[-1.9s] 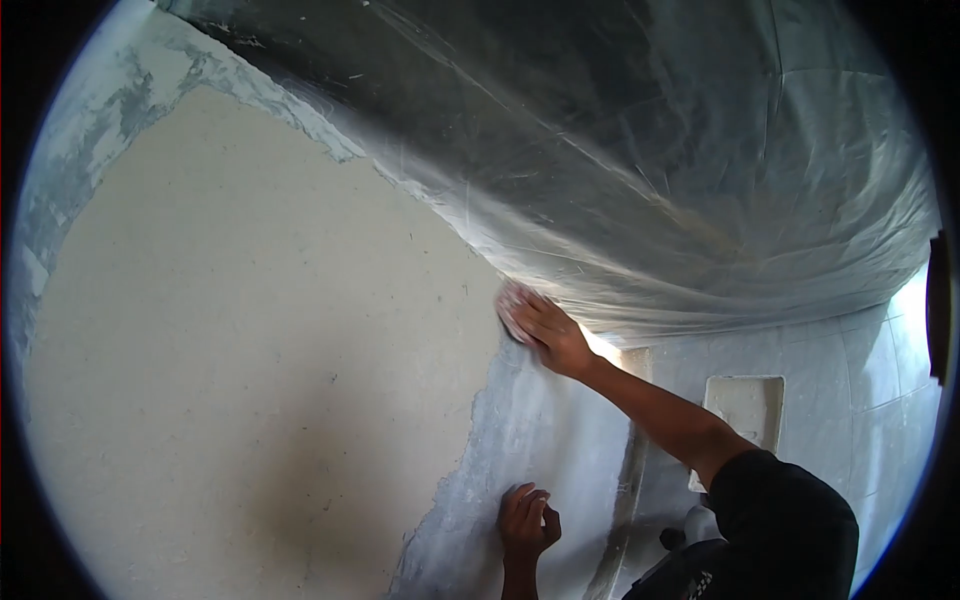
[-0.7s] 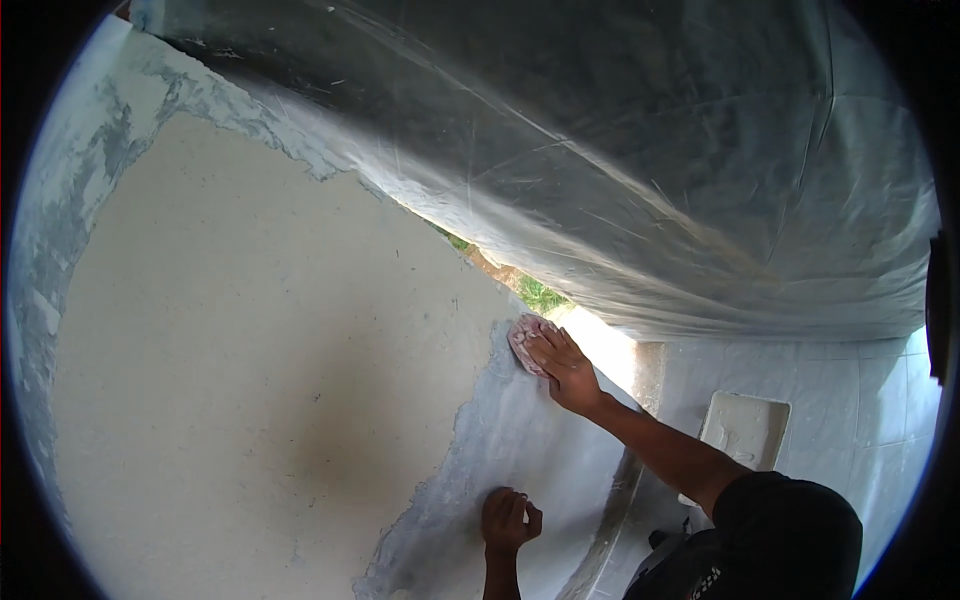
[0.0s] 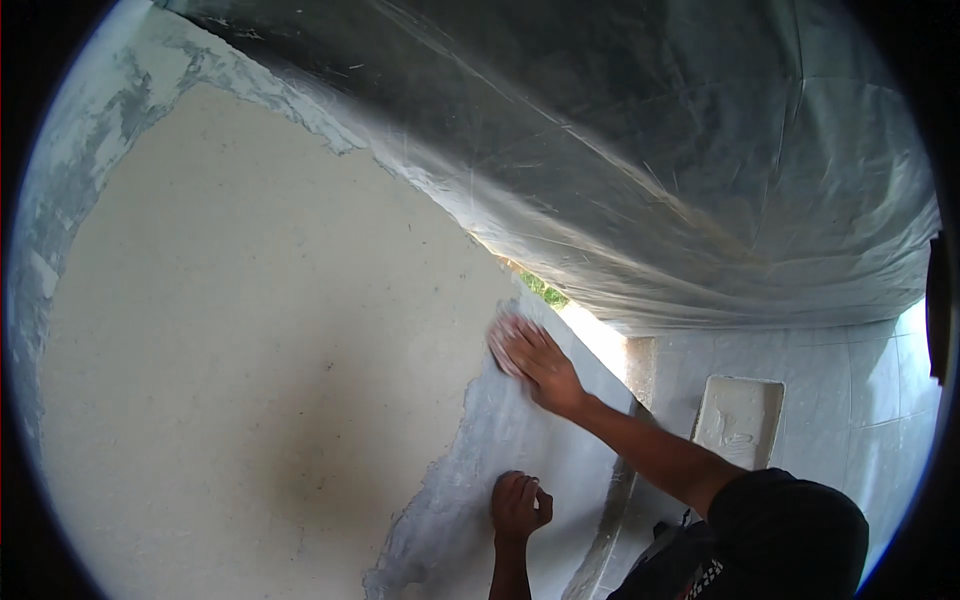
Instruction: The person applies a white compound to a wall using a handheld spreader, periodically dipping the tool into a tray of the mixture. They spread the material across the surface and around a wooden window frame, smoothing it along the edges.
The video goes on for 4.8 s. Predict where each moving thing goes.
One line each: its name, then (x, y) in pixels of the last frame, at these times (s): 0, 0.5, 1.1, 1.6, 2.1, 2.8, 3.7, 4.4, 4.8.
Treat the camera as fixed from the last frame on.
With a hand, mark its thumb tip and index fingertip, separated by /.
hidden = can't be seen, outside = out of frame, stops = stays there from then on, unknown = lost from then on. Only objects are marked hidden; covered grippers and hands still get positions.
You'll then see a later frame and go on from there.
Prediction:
red plastic spreader: (510, 343) (510, 398) (519, 293) (531, 280) (523, 293) (534, 336) (715, 488) (725, 474) (744, 466)
left hand: (533, 489)/(533, 485) (534, 493)/(537, 486) (534, 493)/(537, 486) (534, 492)/(535, 485) (533, 491)/(536, 485) (533, 494)/(537, 486) (646, 518)/(650, 515) (661, 533)/(662, 531) (656, 517)/(657, 516)
right hand: (527, 371)/(504, 345) (532, 415)/(511, 386) (539, 321)/(528, 284) (550, 302)/(532, 269) (535, 328)/(521, 293) (544, 364)/(528, 333) (717, 496)/(715, 489) (722, 488)/(720, 473) (744, 474)/(739, 466)

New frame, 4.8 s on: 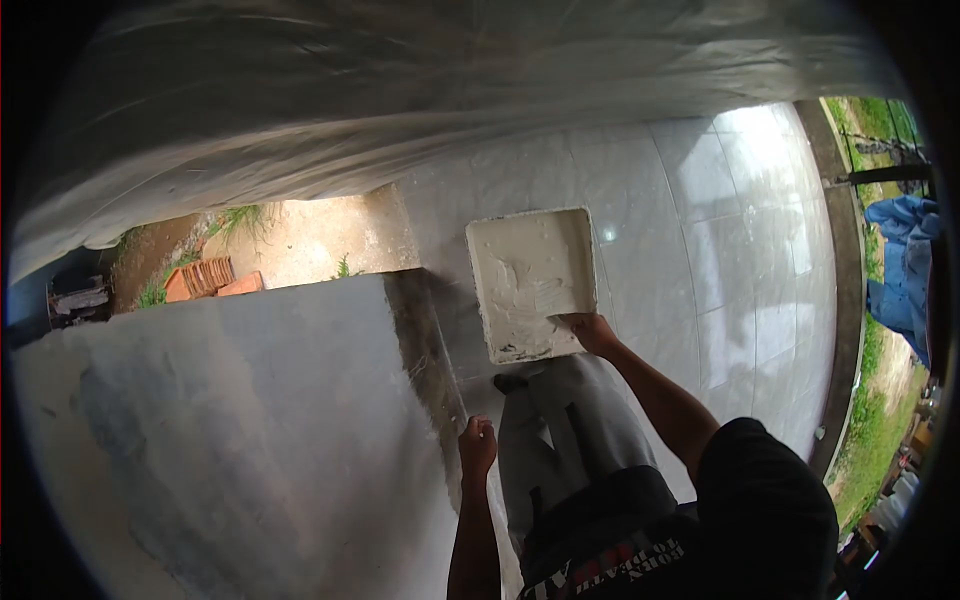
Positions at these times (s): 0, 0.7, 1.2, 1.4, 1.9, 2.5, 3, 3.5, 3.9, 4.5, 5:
red plastic spreader: (569, 322) (513, 346) (537, 325) (484, 346) (132, 359) (78, 392) (107, 387) (74, 346) (93, 354) hidden (48, 359)
left hand: (485, 425)/(486, 419) (407, 440)/(392, 416) (420, 440)/(408, 418) (388, 444)/(372, 421) (218, 518)/(205, 507) (228, 503)/(217, 501) stops
right hand: (572, 333)/(561, 323) (535, 357)/(498, 319) (548, 330)/(540, 320) (504, 350)/(484, 330) (163, 380)/(126, 348) (124, 403)/(73, 418) (149, 391)/(98, 409) (111, 357)/(63, 361) (131, 365)/(81, 374) unknown

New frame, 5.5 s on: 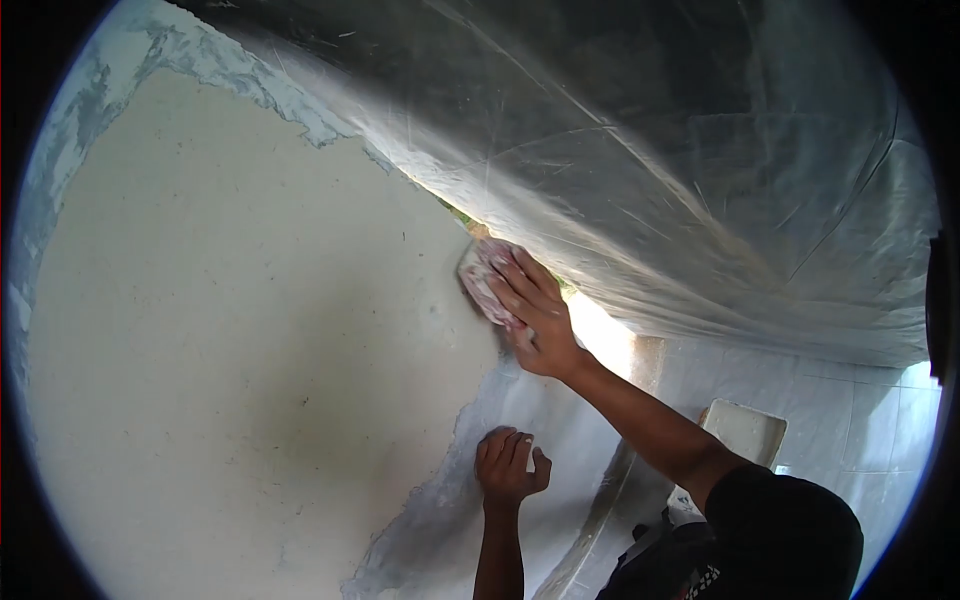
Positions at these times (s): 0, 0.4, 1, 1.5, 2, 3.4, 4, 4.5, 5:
red plastic spreader: (492, 280) (499, 312) (489, 370) (459, 390) (477, 323) (380, 491) (640, 494) (732, 511) (729, 481)
left hand: (533, 449)/(527, 442) (526, 464)/(525, 458) (506, 505)/(508, 500) (505, 510)/(509, 503) (504, 510)/(508, 504) (494, 522)/(490, 514) (600, 527)/(605, 520) (686, 536)/(688, 532) (680, 525)/(680, 521)
right hand: (523, 327)/(503, 288) (521, 352)/(502, 309) (501, 412)/(499, 364) (470, 422)/(465, 372) (482, 362)/(484, 310) (408, 525)/(377, 495) (646, 496)/(643, 481) (734, 512)/(732, 507) (730, 492)/(730, 475)

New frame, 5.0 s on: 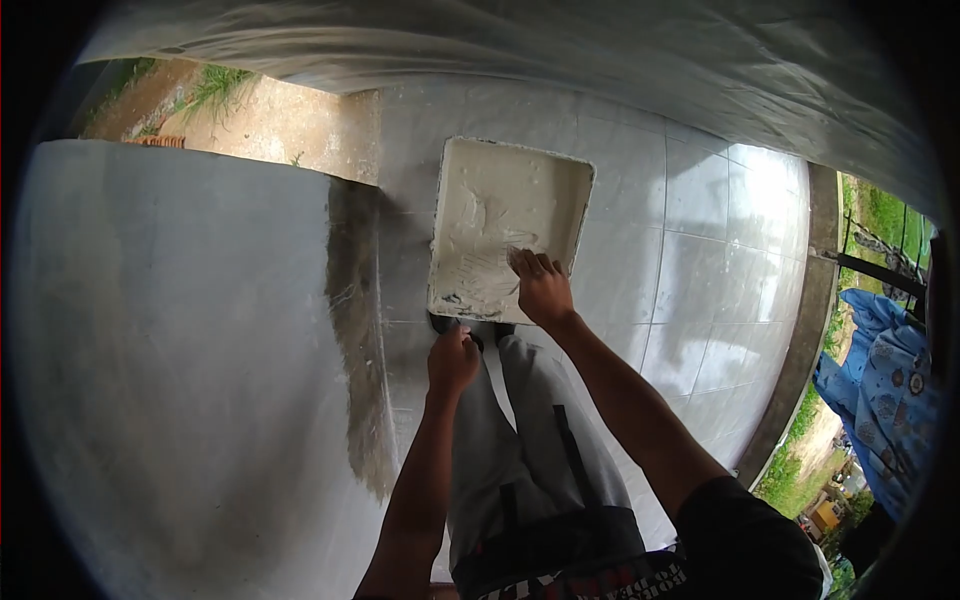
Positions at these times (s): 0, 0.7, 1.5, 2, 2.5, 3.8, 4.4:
red plastic spreader: (521, 261) (527, 261) (502, 283) (568, 280) (555, 258) outside outside
left hand: (467, 340)/(466, 331) (475, 312)/(473, 308) (455, 325)/(439, 298) (463, 347)/(440, 317) (423, 398)/(397, 373) outside outside
right hand: (527, 277)/(519, 253) (530, 278)/(521, 253) (508, 287)/(501, 276) (588, 281)/(581, 273) (575, 257)/(561, 242) outside outside

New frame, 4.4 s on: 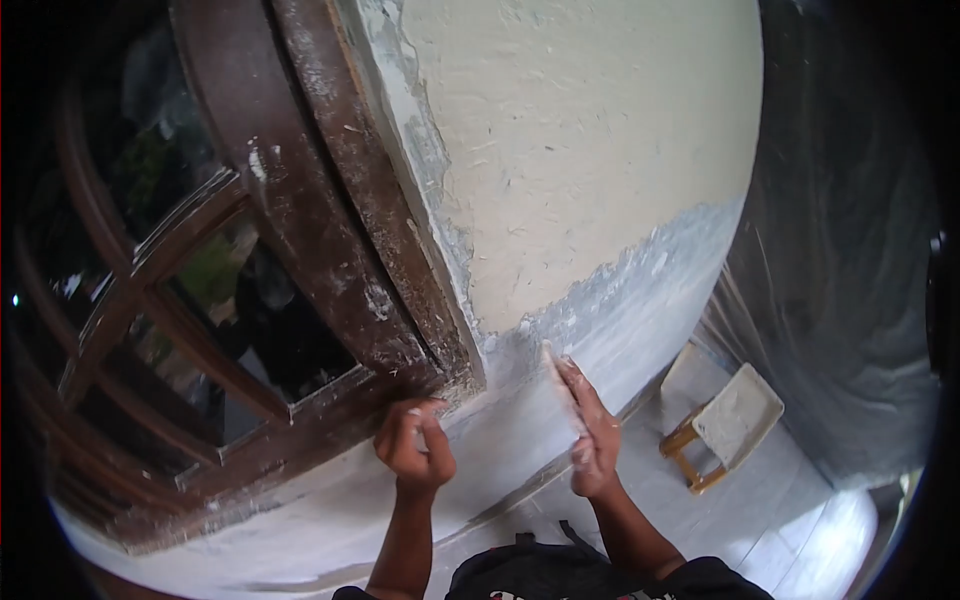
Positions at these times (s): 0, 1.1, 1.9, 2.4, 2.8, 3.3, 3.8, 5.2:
red plastic spreader: (561, 390) (499, 372) (477, 395) (510, 366) (494, 360) (451, 400) (500, 348) (513, 377)
left hand: (427, 416)/(434, 411) (436, 434)/(444, 426) (413, 440)/(418, 426) (406, 440)/(414, 422) (378, 447)/(389, 433) (340, 442)/(344, 421) (343, 442)/(347, 421) (346, 439)/(353, 419)
right hand: (597, 431)/(568, 376) (470, 406)/(490, 370) (448, 427)/(471, 393) (475, 397)/(511, 360) (457, 388)/(487, 354) (428, 434)/(442, 401) (457, 385)/(495, 354) (500, 398)/(505, 369)

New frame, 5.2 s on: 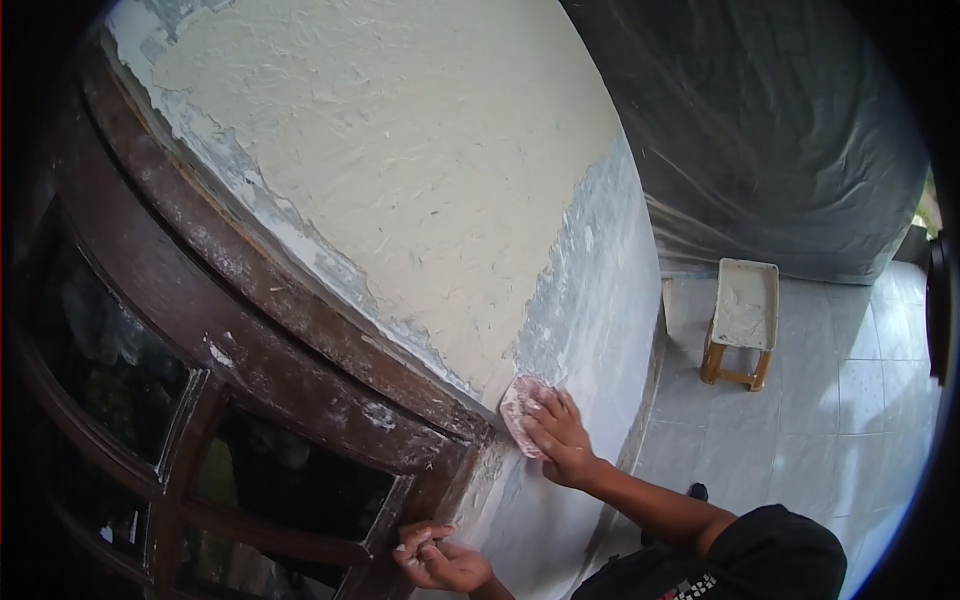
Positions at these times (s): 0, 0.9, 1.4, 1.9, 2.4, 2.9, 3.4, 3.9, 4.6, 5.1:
red plastic spreader: (530, 415) (499, 414) (490, 461) (532, 379) (493, 390) (494, 467) (517, 378) (504, 415) (517, 347) (496, 397)
right hand: (531, 439)/(518, 414) (494, 454)/(485, 423) (505, 493)/(484, 483) (531, 420)/(520, 398) (503, 431)/(482, 414) (512, 487)/(483, 475) (520, 424)/(504, 406) (505, 456)/(486, 444) (519, 396)/(503, 370) (506, 437)/(481, 420)

